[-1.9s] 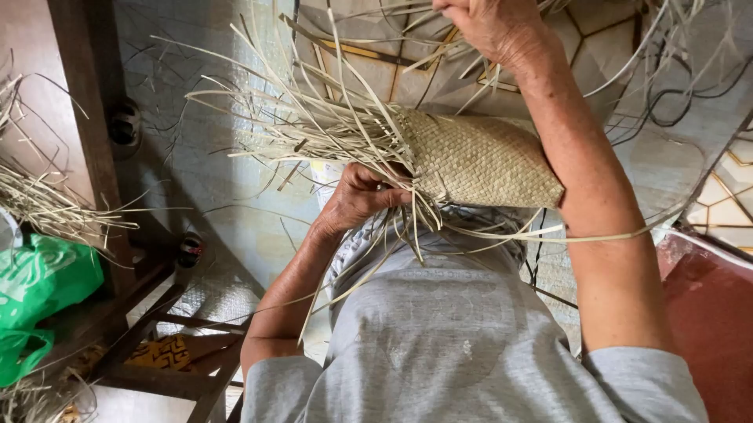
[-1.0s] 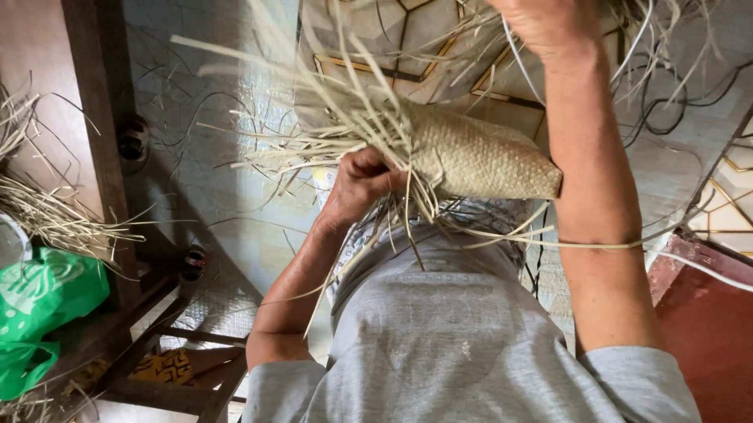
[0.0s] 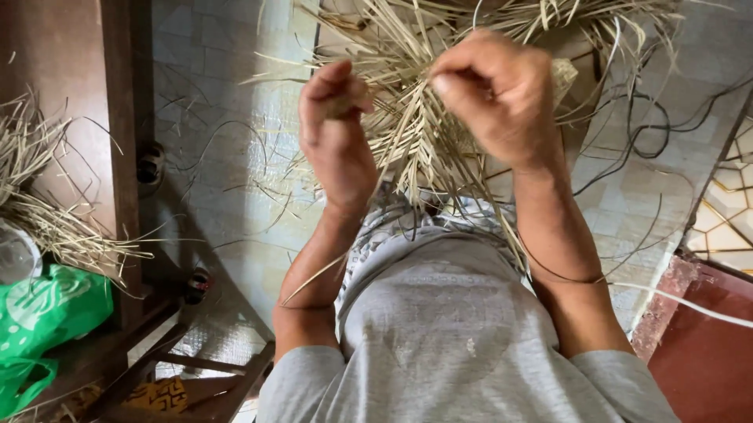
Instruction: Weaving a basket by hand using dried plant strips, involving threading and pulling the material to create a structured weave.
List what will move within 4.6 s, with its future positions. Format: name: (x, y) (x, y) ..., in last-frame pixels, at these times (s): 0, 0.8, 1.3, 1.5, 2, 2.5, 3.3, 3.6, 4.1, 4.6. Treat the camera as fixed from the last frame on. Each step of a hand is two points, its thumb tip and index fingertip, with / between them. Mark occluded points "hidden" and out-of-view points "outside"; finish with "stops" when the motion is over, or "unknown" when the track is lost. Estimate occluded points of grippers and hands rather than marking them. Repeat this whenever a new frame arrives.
single dried plant strip: (400, 85) (392, 79) (311, 87) (205, 72) (419, 129) (420, 129) (438, 164) (396, 137) (426, 143) (391, 86)
left hand: (359, 112)/(346, 67) (324, 103)/(321, 116) (77, 168)/(92, 157) (331, 122)/(306, 80) (403, 124)/(405, 133) (415, 141)/(421, 125) (346, 141)/(349, 136) (393, 141)/(393, 137) (326, 109)/(328, 108) (333, 109)/(327, 113)
right hand: (439, 78)/(433, 87) (485, 27)/(477, 37) (553, 17)/(542, 20) (454, 80)/(453, 81) (440, 112)/(436, 128) (418, 143)/(425, 146) (564, 111)/(556, 108) (405, 139)/(420, 155) (525, 168)/(501, 170) (436, 109)/(432, 81)

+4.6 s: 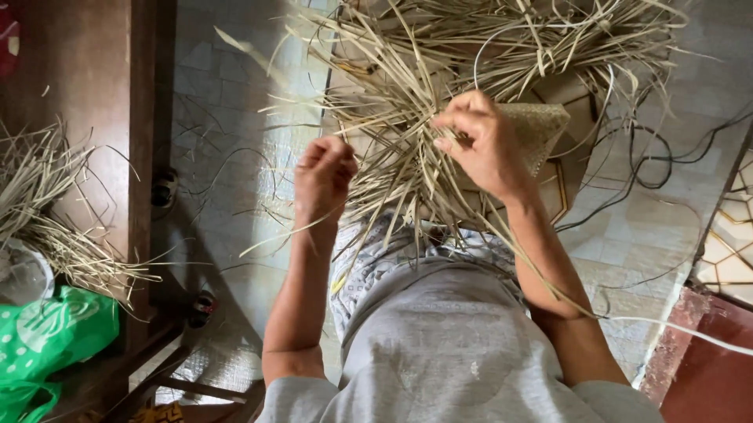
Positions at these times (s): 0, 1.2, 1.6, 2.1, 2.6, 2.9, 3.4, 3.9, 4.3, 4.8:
partly woven straw basket: (508, 132) (471, 156) (465, 163) (458, 157) (452, 154) (462, 153) (468, 155) (473, 152) (476, 157) (477, 162)
left hand: (340, 143)/(335, 146) (416, 186)/(414, 185) (412, 207)/(407, 203) (411, 213)/(406, 208) (412, 169)/(404, 169) (413, 175)/(407, 178) (431, 179)/(423, 178) (432, 167)/(427, 165) (437, 173)/(431, 173) (441, 177)/(432, 175)
right hand: (436, 144)/(432, 120) (435, 195)/(427, 194) (433, 200)/(429, 201) (431, 193)/(421, 178) (433, 186)/(430, 178) (435, 184)/(443, 158) (444, 184)/(461, 151) (454, 180)/(455, 161) (442, 178)/(454, 170) (442, 176)/(456, 177)

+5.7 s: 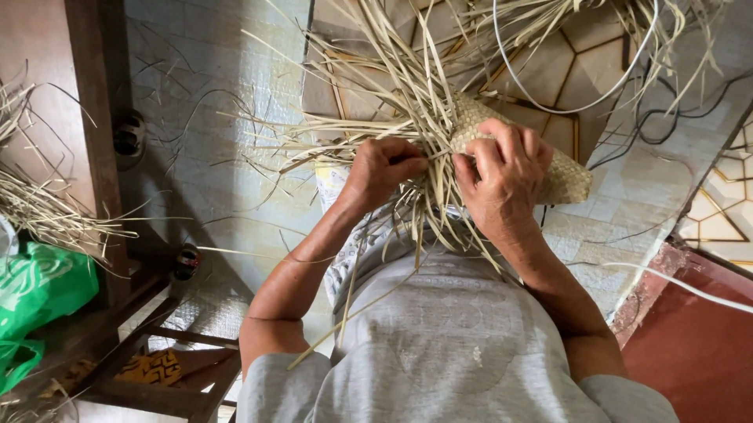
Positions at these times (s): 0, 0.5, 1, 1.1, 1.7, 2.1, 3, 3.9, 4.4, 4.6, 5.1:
partly woven straw basket: (504, 148) (510, 165) (513, 165) (511, 166) (506, 161) (501, 158) (504, 176) (505, 169) (513, 136) (511, 132) (511, 129)
left hand: (425, 165)/(423, 157) (434, 182)/(434, 175) (442, 182)/(437, 185) (445, 181)/(435, 184) (449, 177)/(439, 180) (451, 180)/(446, 181) (439, 182)/(437, 184) (442, 188)/(444, 189) (442, 166)/(435, 177) (438, 159)/(432, 167) (440, 158)/(434, 163)
right hand: (452, 149)/(470, 153) (457, 152)/(453, 156) (446, 157)/(452, 153) (449, 155)/(455, 150) (464, 186)/(466, 170) (475, 181)/(476, 185) (450, 161)/(455, 159) (464, 183)/(467, 155) (458, 158)/(447, 150) (459, 148)/(438, 140) (456, 154)/(444, 137)

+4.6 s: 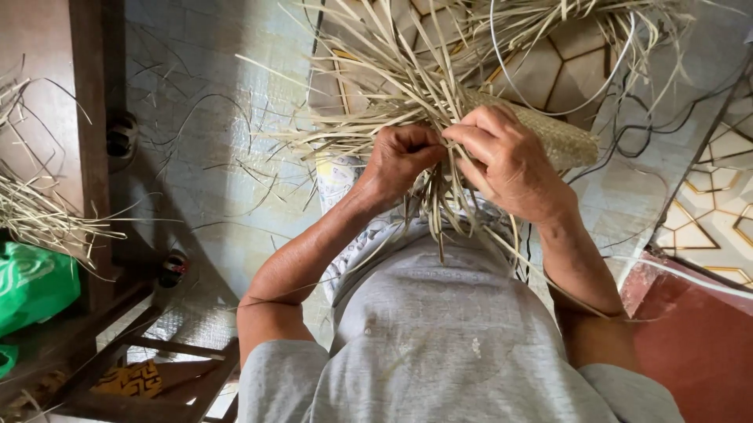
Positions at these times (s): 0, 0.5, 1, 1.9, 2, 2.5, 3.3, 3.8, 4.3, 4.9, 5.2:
partly woven straw basket: (518, 129) (517, 127) (522, 130) (519, 137) (519, 134) (515, 128) (508, 136) (508, 140) (510, 145) stops
left hand: (447, 154)/(442, 161) (448, 154)/(443, 158) (451, 149)/(451, 156) (451, 147)/(455, 136) (455, 146)/(455, 137) (443, 141)/(450, 144) (449, 152)/(450, 151) (445, 154)/(445, 155) (445, 152)/(442, 156) (448, 152)/(441, 165) (448, 160)/(442, 166)
right hand: (466, 145)/(447, 136) (462, 152)/(452, 135) (445, 137)/(447, 133) (449, 143)/(454, 144) (449, 140)/(451, 137) (452, 151)/(452, 155) (449, 135)/(446, 137) (452, 134)/(447, 137) (443, 131)/(450, 131) (463, 159)/(458, 149) (463, 169)/(456, 152)

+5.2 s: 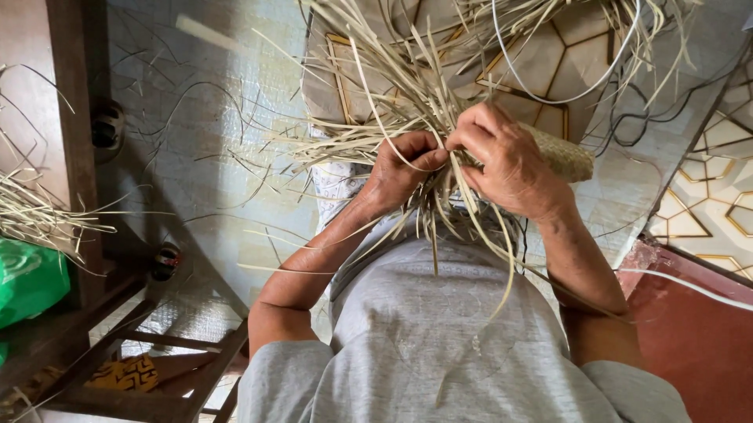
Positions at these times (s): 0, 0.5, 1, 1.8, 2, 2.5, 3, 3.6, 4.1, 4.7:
partly woven straw basket: (512, 143) (510, 147) (506, 149) (506, 145) (503, 146) (505, 153) (503, 161) (506, 160) (504, 161) (502, 147)
right hand: (462, 165)/(455, 148) (443, 139)/(440, 142) (455, 142)/(454, 139) (458, 159)/(456, 139) (457, 161)/(454, 143) (437, 138)/(446, 142) (447, 133)/(441, 138) (440, 143)/(447, 135) (451, 140)/(451, 138) (452, 162)/(456, 171)

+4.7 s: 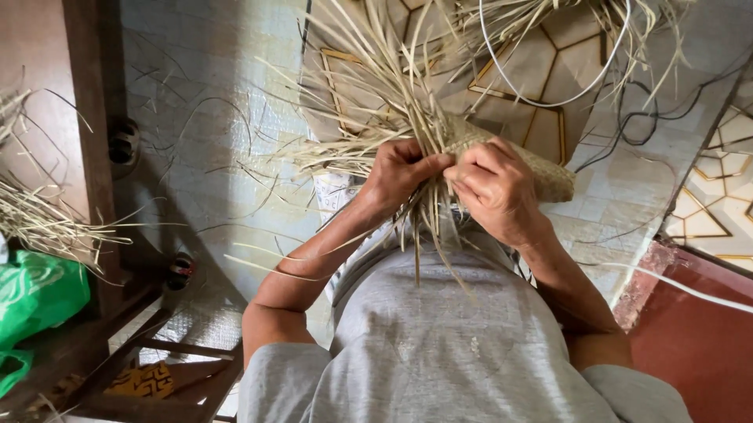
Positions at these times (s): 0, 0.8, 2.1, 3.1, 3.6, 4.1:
partly woven straw basket: (494, 153) (512, 101) (507, 109) (504, 117) (505, 108) (509, 109)
left hand: (455, 159)/(436, 170) (459, 131)/(442, 137) (451, 129)/(436, 118) (442, 126)/(437, 136) (440, 124)/(432, 135) (443, 118)/(426, 143)
right hand: (446, 168)/(451, 177) (457, 129)/(456, 117) (454, 125)/(450, 120) (600, 104)/(619, 81) (440, 146)/(434, 145) (449, 137)/(446, 132)

